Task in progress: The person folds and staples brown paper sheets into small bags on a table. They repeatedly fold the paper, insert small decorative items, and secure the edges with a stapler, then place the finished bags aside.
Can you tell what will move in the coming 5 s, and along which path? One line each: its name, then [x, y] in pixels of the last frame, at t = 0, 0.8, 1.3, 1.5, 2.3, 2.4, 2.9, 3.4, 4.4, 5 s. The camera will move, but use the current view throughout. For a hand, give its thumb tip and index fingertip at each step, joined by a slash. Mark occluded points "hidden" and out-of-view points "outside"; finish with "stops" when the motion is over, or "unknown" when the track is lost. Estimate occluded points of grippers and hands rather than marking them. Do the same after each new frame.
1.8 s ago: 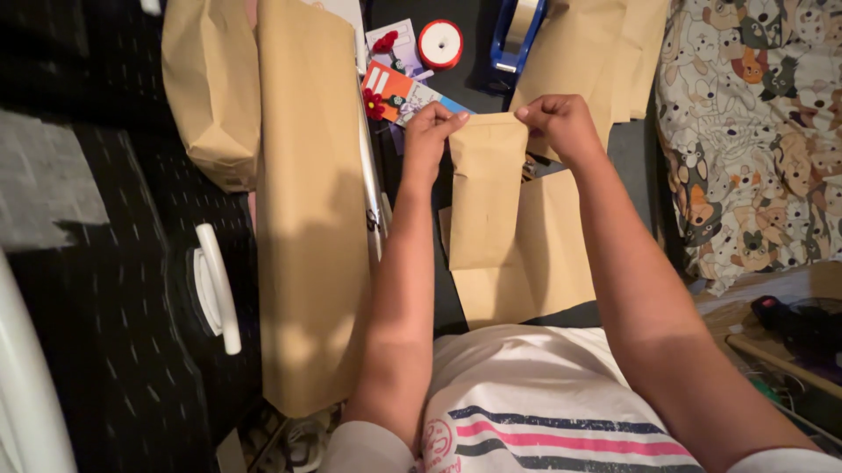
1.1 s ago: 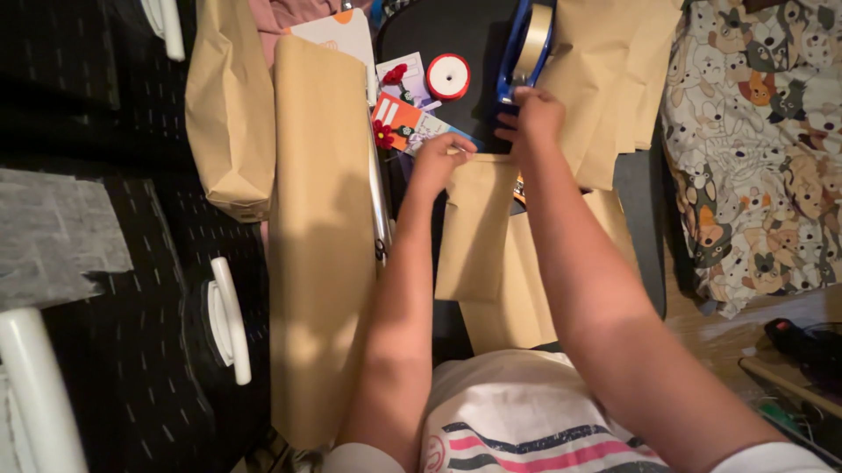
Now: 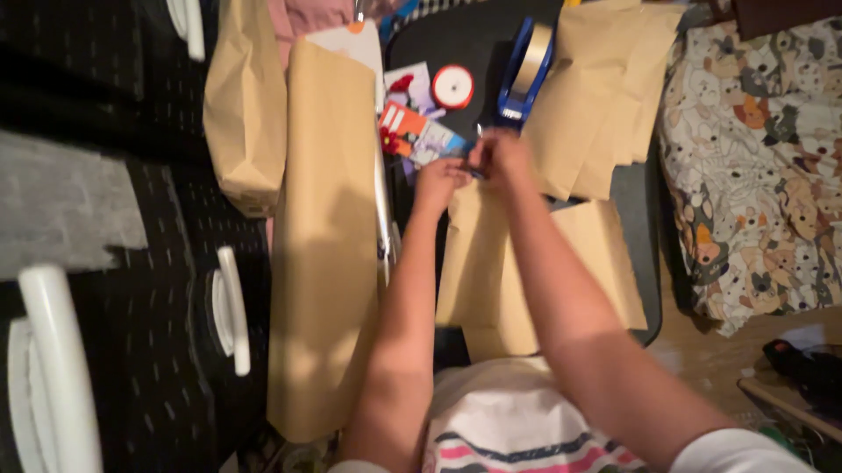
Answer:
small brown paper bag: [471, 254] [476, 297] [474, 310] [479, 302] [583, 146] [601, 136] [547, 192] stops
brown paper sheet with folds: [579, 263] [579, 263] [579, 263] [579, 263] [579, 263] [579, 263] [535, 281] [537, 291] [540, 252] [525, 244]
left hand: [469, 177]/[468, 161] [478, 203]/[471, 176] [483, 216]/[474, 185] [482, 219]/[470, 183] [545, 177]/[545, 129] [577, 180]/[570, 129] [513, 233]/[510, 216] [500, 239]/[500, 229] [522, 343]/[528, 263] [521, 323]/[541, 279]
right hand: [490, 131]/[482, 131] [494, 215]/[492, 184] [490, 219]/[496, 190] [500, 226]/[515, 199] [597, 154]/[595, 144] [598, 148]/[585, 139] [592, 230]/[613, 214] [601, 241]/[612, 236] [601, 255]/[649, 210] [596, 253]/[631, 210]

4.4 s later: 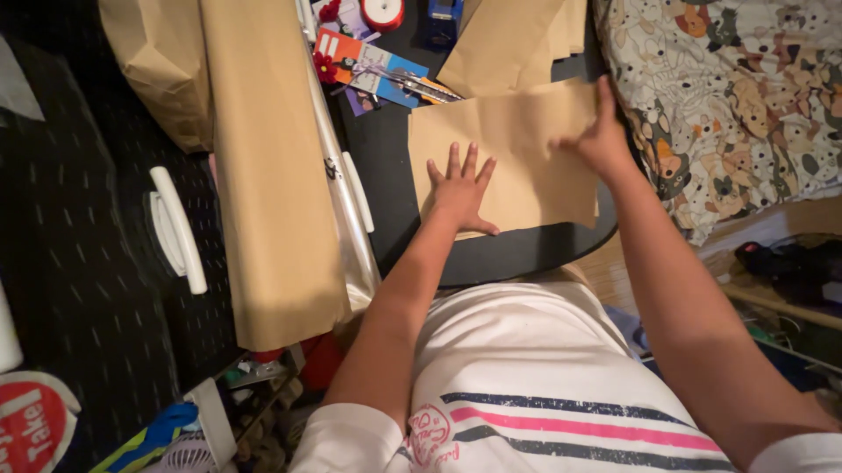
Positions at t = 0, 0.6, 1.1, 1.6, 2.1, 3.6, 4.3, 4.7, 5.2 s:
brown paper sheet with folds: [507, 158] [489, 151] [481, 145] [485, 145] [480, 157] stops
left hand: [493, 237]/[492, 155] [492, 223]/[507, 173] [487, 221]/[496, 172] [450, 210]/[466, 175] [418, 177]/[405, 171] [466, 189]/[446, 160] [416, 140]/[393, 127] [386, 135]/[389, 135] [433, 144]/[436, 101]
right hand: [566, 148]/[609, 95] [558, 138]/[587, 79] [524, 185]/[506, 154] [527, 197]/[514, 186] [526, 156]/[530, 146] [513, 179]/[511, 145] [570, 115]/[582, 104] [596, 107]/[587, 108] [515, 149]/[514, 140]

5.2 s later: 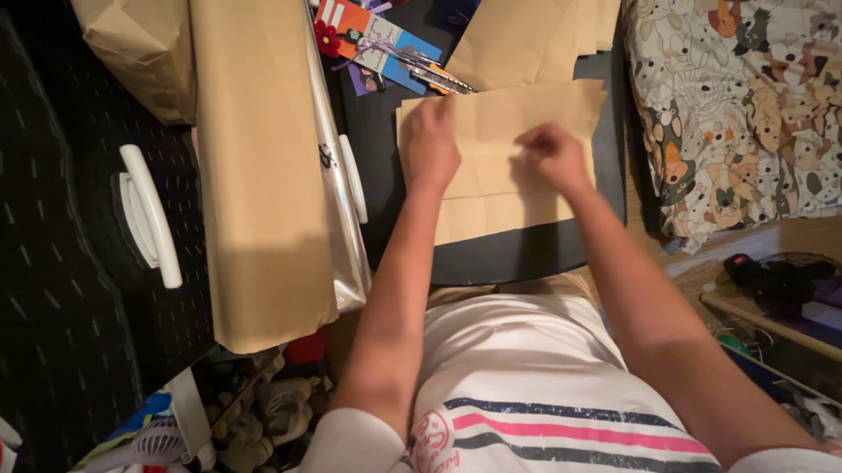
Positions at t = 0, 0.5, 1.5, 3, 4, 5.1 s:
left hand: [443, 139]/[450, 94] [453, 122]/[458, 106] [430, 156]/[434, 124] [410, 158]/[414, 158] [410, 156]/[408, 155] [514, 192]/[512, 146]
right hand: [527, 151]/[527, 141] [517, 165]/[520, 158] [578, 125]/[581, 130] [588, 130]/[576, 142] [581, 144]/[582, 141] [582, 150]/[587, 152]

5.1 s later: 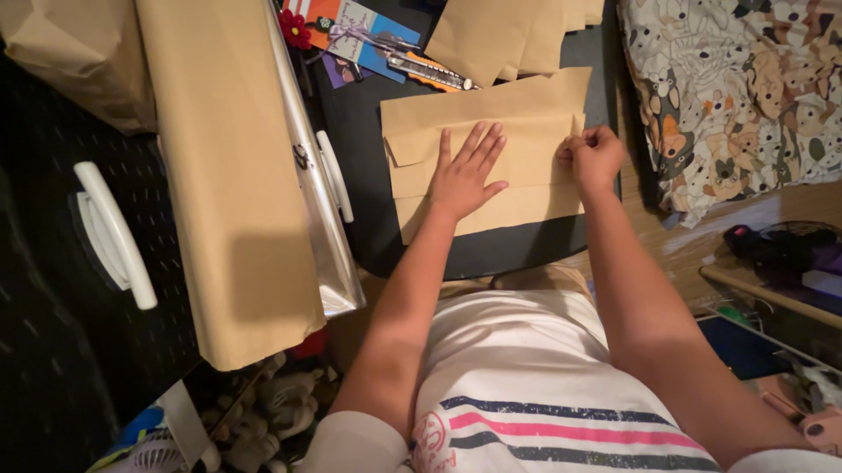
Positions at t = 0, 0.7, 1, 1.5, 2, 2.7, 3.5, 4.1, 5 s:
brown paper sheet with folds: [492, 155] [490, 156] [487, 161] [483, 154] [462, 209] [462, 209] [462, 209] [462, 209] [458, 174]
left hand: [503, 183]/[500, 136] [486, 174]/[489, 148] [477, 158]/[482, 131] [435, 154]/[412, 120] [451, 87]/[451, 76] outside [441, 33]/[436, 32] [412, 98]/[399, 64] [437, 133]/[430, 118]
right hand: [573, 136]/[578, 138] [487, 162]/[481, 133] [493, 164]/[488, 131] [529, 150]/[551, 112] [487, 85]/[484, 83] [462, 10]/[447, 19] [446, 6]/[439, 16] [458, 149]/[463, 85] [467, 144]/[460, 97]

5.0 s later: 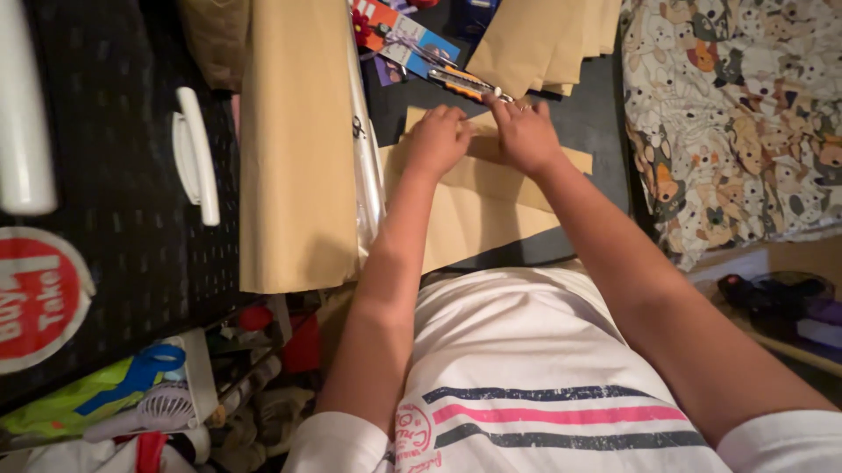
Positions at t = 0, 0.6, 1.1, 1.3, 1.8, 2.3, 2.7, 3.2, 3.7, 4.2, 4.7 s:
brown paper sheet with folds: [489, 160] [497, 151] [499, 145] [501, 144] [498, 142] [498, 142] [499, 144] [500, 143] [505, 120] [497, 84] [490, 87]
left hand: [468, 130]/[462, 116] [473, 152]/[478, 134] [490, 166]/[486, 129] [492, 170]/[486, 134] [490, 168]/[480, 124] [472, 147]/[475, 119] [477, 149]/[473, 123] [497, 158]/[473, 119] [477, 138]/[464, 122] [491, 170]/[481, 133] [469, 177]/[471, 175]
right hand: [494, 141]/[492, 97] [524, 145]/[536, 106] [574, 129]/[615, 107] [604, 108]/[611, 104] [504, 147]/[498, 120] [494, 144]/[491, 131] [483, 144]/[488, 127] [533, 143]/[528, 133] [525, 144]/[533, 142] [506, 137]/[532, 126] [498, 180]/[495, 170]

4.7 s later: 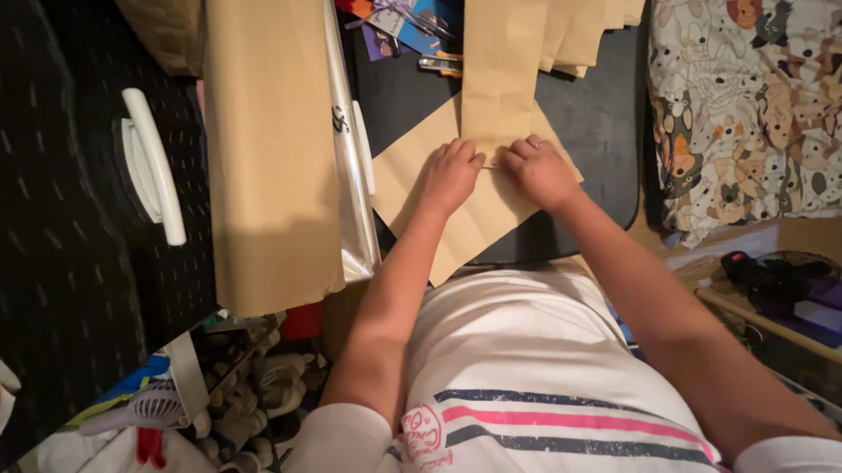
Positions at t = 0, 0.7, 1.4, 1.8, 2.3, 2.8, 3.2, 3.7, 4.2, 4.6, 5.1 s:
brown paper sheet with folds: [501, 72] [504, 81] [501, 79] [502, 77] [498, 78] [498, 74] [491, 71] [494, 71] [494, 73] [499, 64] [457, 111]
left hand: [475, 167]/[478, 165] [473, 156]/[466, 156] [478, 158]/[469, 157] [475, 153]/[461, 148] [471, 158]/[472, 151] [481, 158]/[485, 155] [493, 150]/[492, 150] [493, 155]/[483, 149] [480, 157]/[466, 148] [492, 162]/[496, 158] [543, 120]/[543, 103]
right hand: [506, 172]/[503, 161] [507, 163]/[512, 158] [504, 161]/[514, 157] [505, 157]/[512, 153] [500, 159]/[523, 143] [533, 148]/[532, 136] [516, 153]/[506, 138] [518, 148]/[514, 142] [511, 153]/[532, 138] [546, 133]/[544, 128] [547, 101]/[539, 116]

